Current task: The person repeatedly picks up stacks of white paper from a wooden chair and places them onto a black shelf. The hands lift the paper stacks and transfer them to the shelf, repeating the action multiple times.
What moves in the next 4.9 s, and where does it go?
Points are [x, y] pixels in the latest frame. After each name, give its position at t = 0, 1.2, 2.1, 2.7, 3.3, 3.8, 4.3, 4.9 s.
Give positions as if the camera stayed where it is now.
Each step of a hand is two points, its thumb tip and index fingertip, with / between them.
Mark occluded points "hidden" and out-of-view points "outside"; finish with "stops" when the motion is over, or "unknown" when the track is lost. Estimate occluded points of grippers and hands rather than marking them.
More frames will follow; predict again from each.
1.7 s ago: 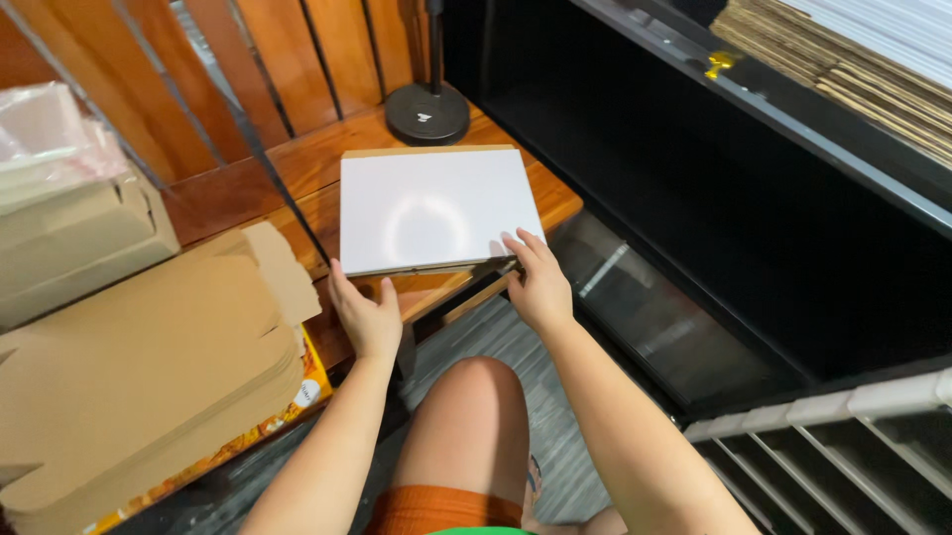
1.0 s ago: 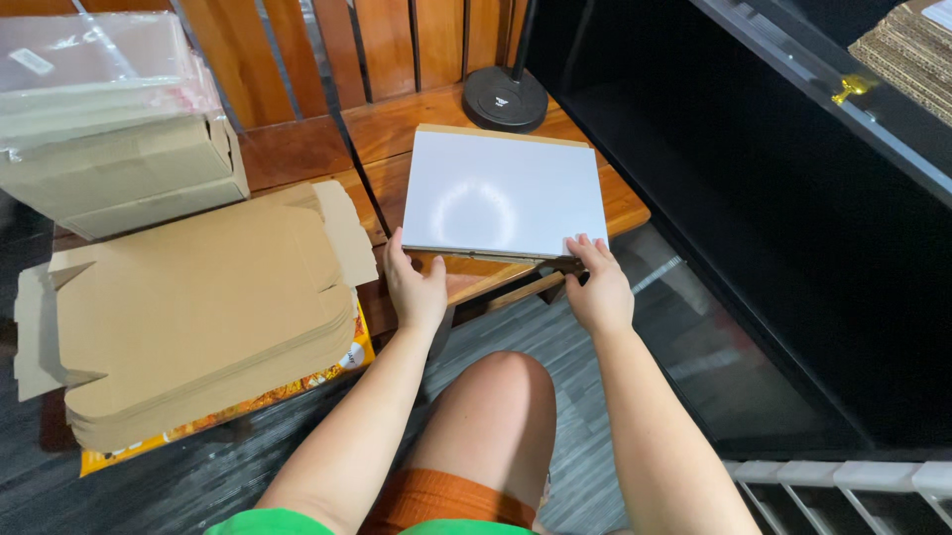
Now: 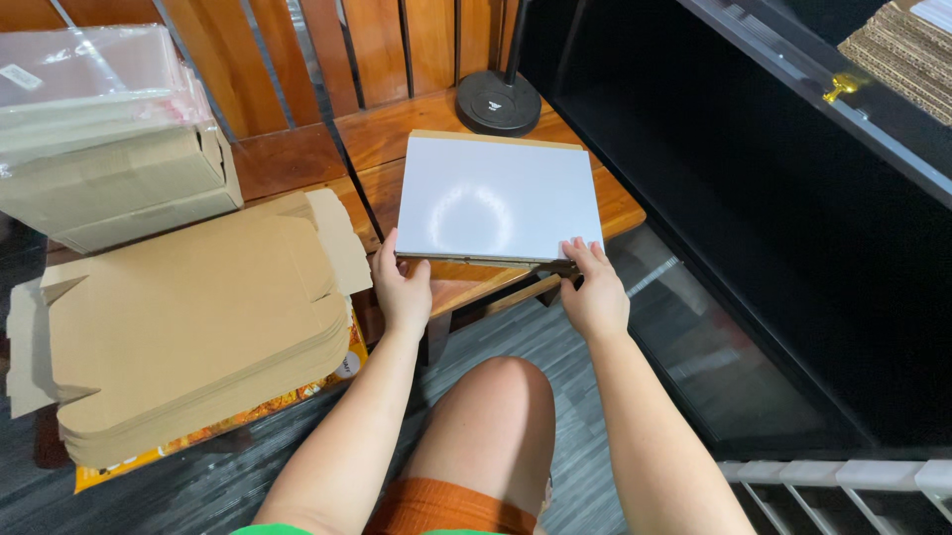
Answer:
glossy white paper sheet: [497, 198] [498, 198] [498, 197] [497, 198] [499, 198] [500, 202] [544, 230] [561, 237]
left hand: [424, 262]/[393, 231] [424, 253]/[391, 224] [418, 239]/[395, 220] [410, 245]/[391, 227] [411, 229]/[402, 234] [411, 243]/[399, 248] [457, 264]/[445, 267] [478, 257]/[453, 245]
right hand: [562, 285]/[563, 248] [561, 288]/[564, 248] [454, 257]/[443, 249] [562, 265]/[554, 257] [597, 242]/[595, 253] [601, 251]/[605, 264] [645, 284]/[651, 296] [657, 300]/[658, 298]

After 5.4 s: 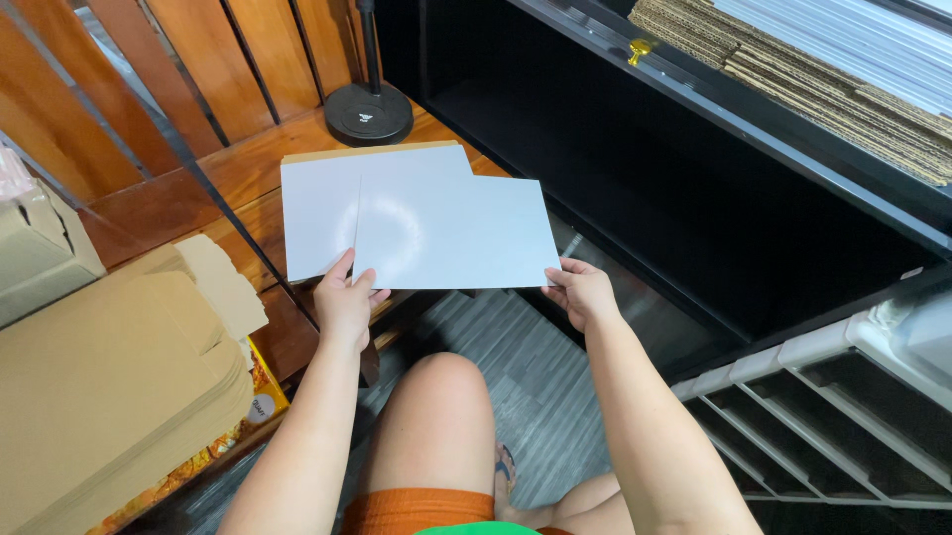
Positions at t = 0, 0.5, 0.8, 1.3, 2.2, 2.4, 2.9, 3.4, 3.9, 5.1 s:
glossy white paper sheet: [452, 232] [450, 226] [445, 185] outside outside outside outside outside outside outside
left hand: [368, 270]/[349, 253] [359, 260]/[340, 243] [337, 234]/[307, 198] [478, 21]/outside outside outside outside outside outside unknown
right hand: [546, 268]/[553, 260] [554, 265]/[562, 247] [584, 227]/[591, 203] [862, 63]/[876, 31] outside outside outside outside outside [582, 411]/[584, 398]

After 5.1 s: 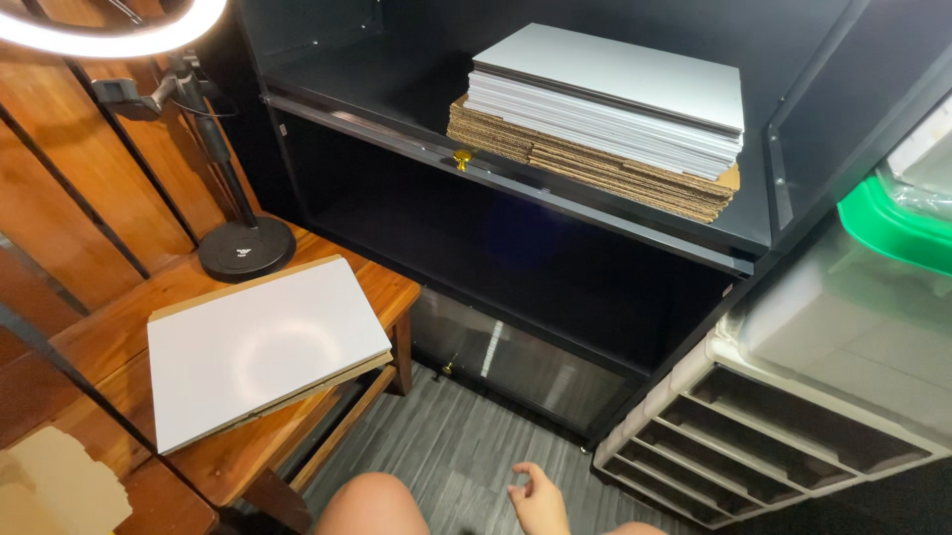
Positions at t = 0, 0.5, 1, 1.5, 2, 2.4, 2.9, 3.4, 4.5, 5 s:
glossy white paper sheet: [265, 351] [265, 351] [265, 351] [265, 351] [265, 351] [265, 351] [265, 351] [209, 358] [198, 356] [206, 349]
right hand: [513, 487]/[513, 472] [513, 508]/[514, 506] [507, 524]/[507, 522] [492, 471]/[492, 472] [383, 365]/[379, 345] [359, 377]/[355, 343] [372, 383]/[362, 342] [370, 384]/[361, 342] [228, 420]/[225, 409] [339, 355]/[335, 363]

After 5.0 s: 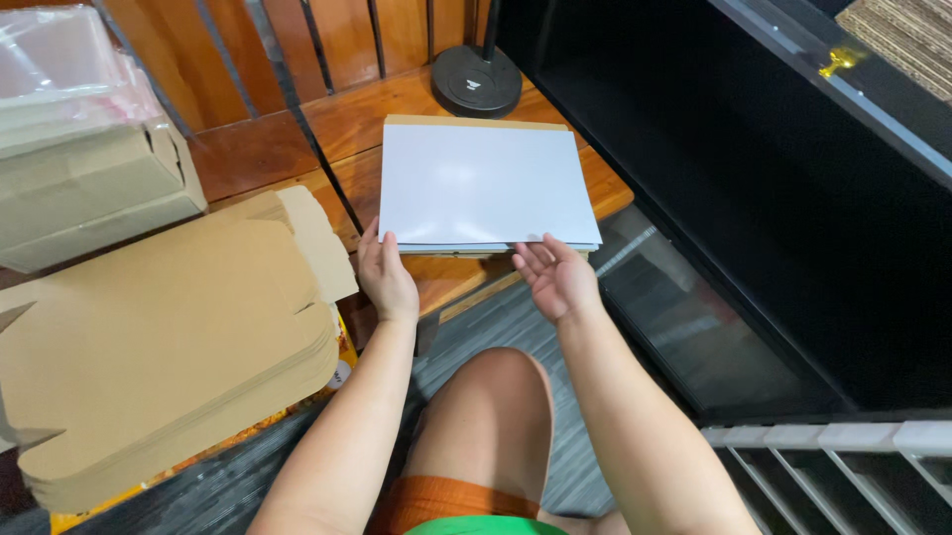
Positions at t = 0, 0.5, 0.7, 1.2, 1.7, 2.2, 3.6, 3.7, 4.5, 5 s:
glossy white paper sheet: [485, 184] [487, 185] [487, 184] [512, 200] [528, 220] [542, 223] [549, 226] [549, 226] [666, 134] outside
glossy white paper sheets: hidden hidden hidden [483, 200] [534, 247] [515, 244] outside stops
left hand: [389, 235]/[394, 226] [403, 216]/[399, 225] [401, 216]/[397, 224] [429, 235]/[419, 243] [446, 255]/[424, 260] [459, 252]/[447, 252] [464, 254]/[444, 245] [466, 251]/[445, 242] [534, 201]/[510, 140] outside
right hand: [546, 237]/[534, 242] [592, 223]/[588, 232] [590, 223]/[588, 230] [616, 244]/[615, 247] [636, 269]/[633, 271] [655, 267]/[657, 269] [653, 274]/[652, 265] [651, 274]/[653, 264] [827, 229]/[841, 193] outside

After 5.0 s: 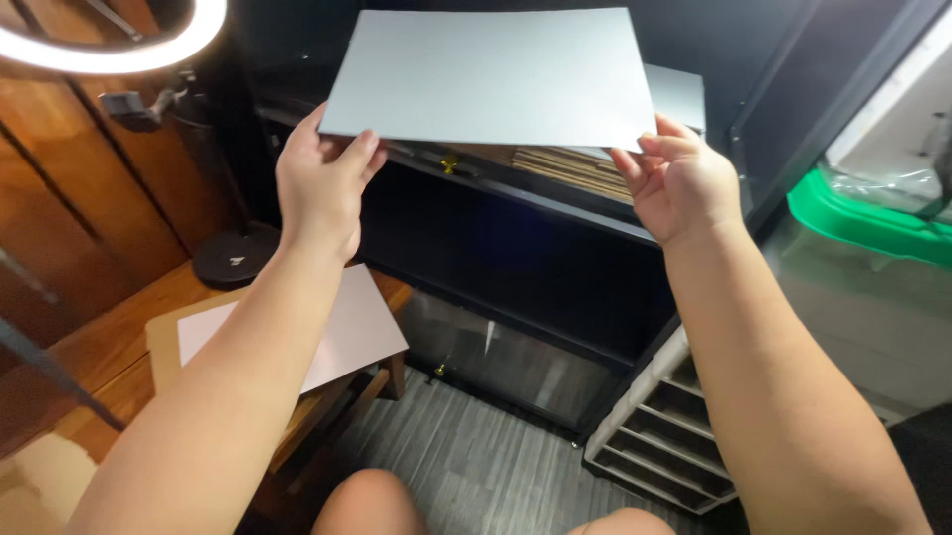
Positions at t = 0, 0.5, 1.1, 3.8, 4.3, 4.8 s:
glossy white paper sheet: [491, 77] [607, 40] [603, 55] [620, 106] [620, 106] hidden
left hand: [373, 133]/[338, 105] [464, 45]/[450, 29] [460, 60]/[458, 55] [258, 424]/[246, 413] [238, 439]/[233, 430] [215, 457]/[214, 445]
right hand: [642, 138]/[647, 113] [726, 106]/[729, 83] [707, 93]/[717, 73] unknown

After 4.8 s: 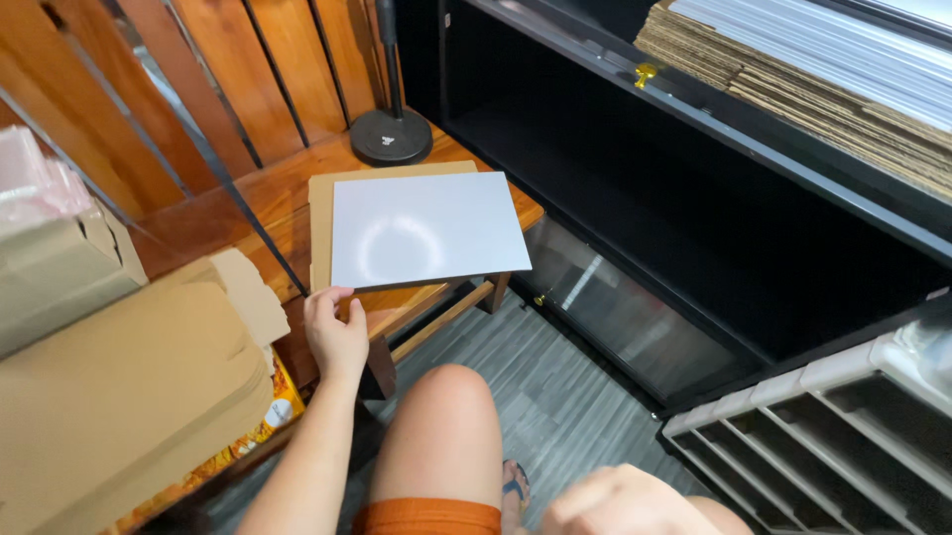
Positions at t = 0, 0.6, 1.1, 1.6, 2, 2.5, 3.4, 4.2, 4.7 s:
glossy white paper sheets: [427, 227] [427, 227] [427, 227] [427, 227] [427, 227] [427, 227] [406, 221] [406, 214] [412, 215]
left hand: [351, 303]/[352, 293] [347, 304]/[324, 285] [342, 299]/[323, 281] [345, 291]/[326, 279] [345, 291]/[326, 279] [343, 291]/[326, 281] [342, 283]/[327, 279] [351, 258]/[320, 243] [352, 261]/[321, 243]
right hand: [565, 531]/outside [463, 332]/[479, 337] [436, 280]/[442, 252] [433, 281]/[438, 253] [433, 280]/[437, 252] [433, 279]/[438, 252] [432, 275]/[440, 252] [385, 291]/[382, 278] [460, 262]/[455, 264]

